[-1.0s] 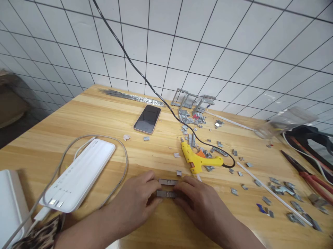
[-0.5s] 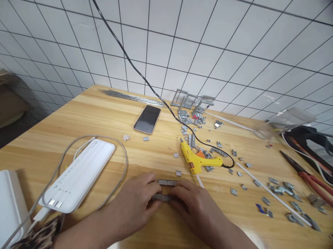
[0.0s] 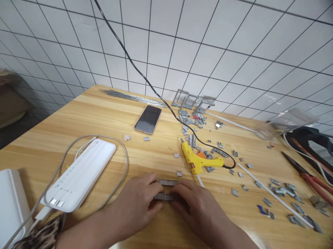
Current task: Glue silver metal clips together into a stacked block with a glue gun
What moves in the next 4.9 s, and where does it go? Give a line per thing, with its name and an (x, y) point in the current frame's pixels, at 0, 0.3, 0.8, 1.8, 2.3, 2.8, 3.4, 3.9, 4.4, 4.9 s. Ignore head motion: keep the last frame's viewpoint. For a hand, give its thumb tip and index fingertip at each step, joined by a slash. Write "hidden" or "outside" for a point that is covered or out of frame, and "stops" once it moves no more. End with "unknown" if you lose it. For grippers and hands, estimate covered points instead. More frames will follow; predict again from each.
left hand: (158, 200)/(159, 202) (157, 199)/(162, 200) (158, 199)/(166, 202) (155, 197)/(157, 201) (152, 196)/(157, 200) (156, 193)/(159, 195) (155, 195)/(159, 185) (154, 195)/(159, 187) stops
right hand: (173, 199)/(173, 202) (172, 198)/(171, 201) (172, 198)/(170, 201) (174, 198)/(174, 203) (189, 175)/(183, 174) (184, 170)/(180, 172) (184, 190)/(178, 184) (181, 192)/(175, 190) (184, 196)/(175, 189) (182, 195)/(176, 191)

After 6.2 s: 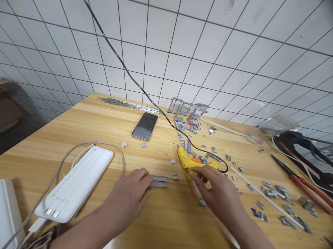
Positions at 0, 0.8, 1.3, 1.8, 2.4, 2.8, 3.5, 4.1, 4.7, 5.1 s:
left hand: (147, 186)/(151, 188) (158, 199)/(156, 211) (159, 206)/(158, 216) (159, 206)/(157, 220) (158, 208)/(157, 219) (157, 207)/(157, 218) (160, 208)/(158, 222) (151, 199)/(160, 205) (150, 200)/(154, 207) (148, 205)/(157, 207)
right hand: (195, 175)/(191, 173) (283, 179)/(280, 178) unknown

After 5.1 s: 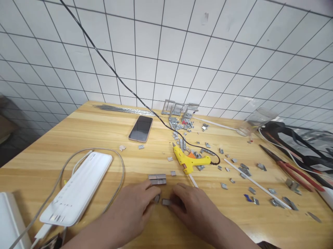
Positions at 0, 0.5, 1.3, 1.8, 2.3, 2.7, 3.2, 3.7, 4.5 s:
medium silver metal clip: (167, 203) (165, 201) (162, 193) (161, 194) (161, 204) (161, 203) (156, 200) (153, 192) (153, 195)
small silver metal clip: (157, 199) (154, 201) (154, 192) (153, 194) (159, 197) hidden hidden hidden hidden
small silver metal clip: (173, 173) (173, 173) (173, 173) (173, 173) (173, 173) (173, 173) (173, 173) (169, 180) (162, 194)
left hand: (149, 202)/(158, 203) (149, 203)/(152, 206) (151, 193)/(155, 195) (149, 194)/(153, 197) (157, 199)/(156, 202) (155, 203)/(159, 201) (149, 200)/(152, 206) (146, 194)/(151, 196) (146, 199)/(152, 194)
right hand: (173, 203)/(174, 205) (171, 204)/(171, 206) (167, 195)/(163, 195) (169, 195)/(166, 196) (170, 210)/(158, 195) (194, 175)/(189, 179) (203, 169)/(200, 170) (173, 183)/(172, 185) (167, 194)/(165, 194)

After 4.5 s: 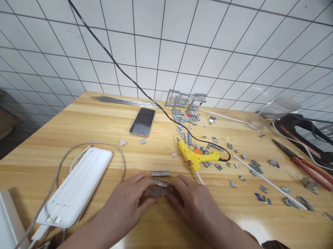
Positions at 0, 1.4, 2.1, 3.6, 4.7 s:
left hand: (148, 197)/(155, 192) (145, 183)/(148, 188) (147, 183)/(149, 187) (147, 191)/(151, 193) (146, 191)/(147, 197)
right hand: (171, 192)/(169, 192) (172, 184)/(170, 187) (174, 183)/(172, 187) (173, 181)/(169, 180) (171, 189)/(167, 189)

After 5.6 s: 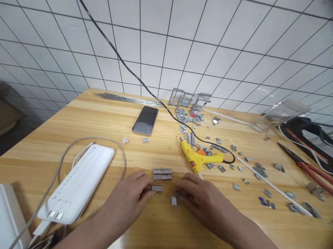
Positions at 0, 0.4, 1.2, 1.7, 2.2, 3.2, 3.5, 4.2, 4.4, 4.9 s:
small silver metal clip: (174, 201) (171, 193) (171, 192) (172, 191) hidden hidden (177, 188) (176, 189) stops
left hand: (149, 189)/(150, 195) (150, 187)/(153, 191) (149, 187)/(154, 189) (150, 185)/(154, 188) (149, 186)/(153, 189) (150, 187)/(151, 194) (149, 189)/(150, 195) (149, 190)/(150, 197) (149, 191)/(149, 197) (150, 191)/(153, 195)
right hand: (182, 195)/(173, 195) (174, 186)/(169, 189) (174, 197)/(174, 191) (175, 193)/(169, 191) (175, 198)/(167, 190) (172, 190)/(168, 194) (176, 193)/(171, 183) (182, 192)/(173, 187) (174, 189)/(170, 188) (178, 194)/(173, 193)

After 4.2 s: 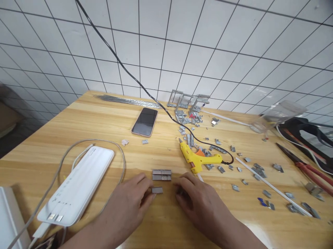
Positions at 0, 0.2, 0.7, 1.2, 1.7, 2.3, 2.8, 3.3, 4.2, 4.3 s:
small silver metal clip: (176, 190) (175, 191) (175, 192) (174, 192) (177, 210) stops
left hand: (149, 191)/(149, 198) (149, 192)/(149, 198) (150, 193)/(152, 196) (149, 192)/(150, 197) (149, 191)/(151, 197) (149, 191)/(153, 195) (150, 190)/(153, 195) (150, 190)/(154, 195) (147, 188)/(151, 189) (147, 188)/(148, 192)
right hand: (182, 193)/(172, 188) (174, 190)/(169, 190) (178, 195)/(172, 194) (177, 197)/(171, 194) (180, 195)/(164, 182) (172, 190)/(168, 191) (169, 190)/(165, 192) (169, 190)/(163, 191) (169, 188)/(164, 187) (171, 189)/(167, 187)

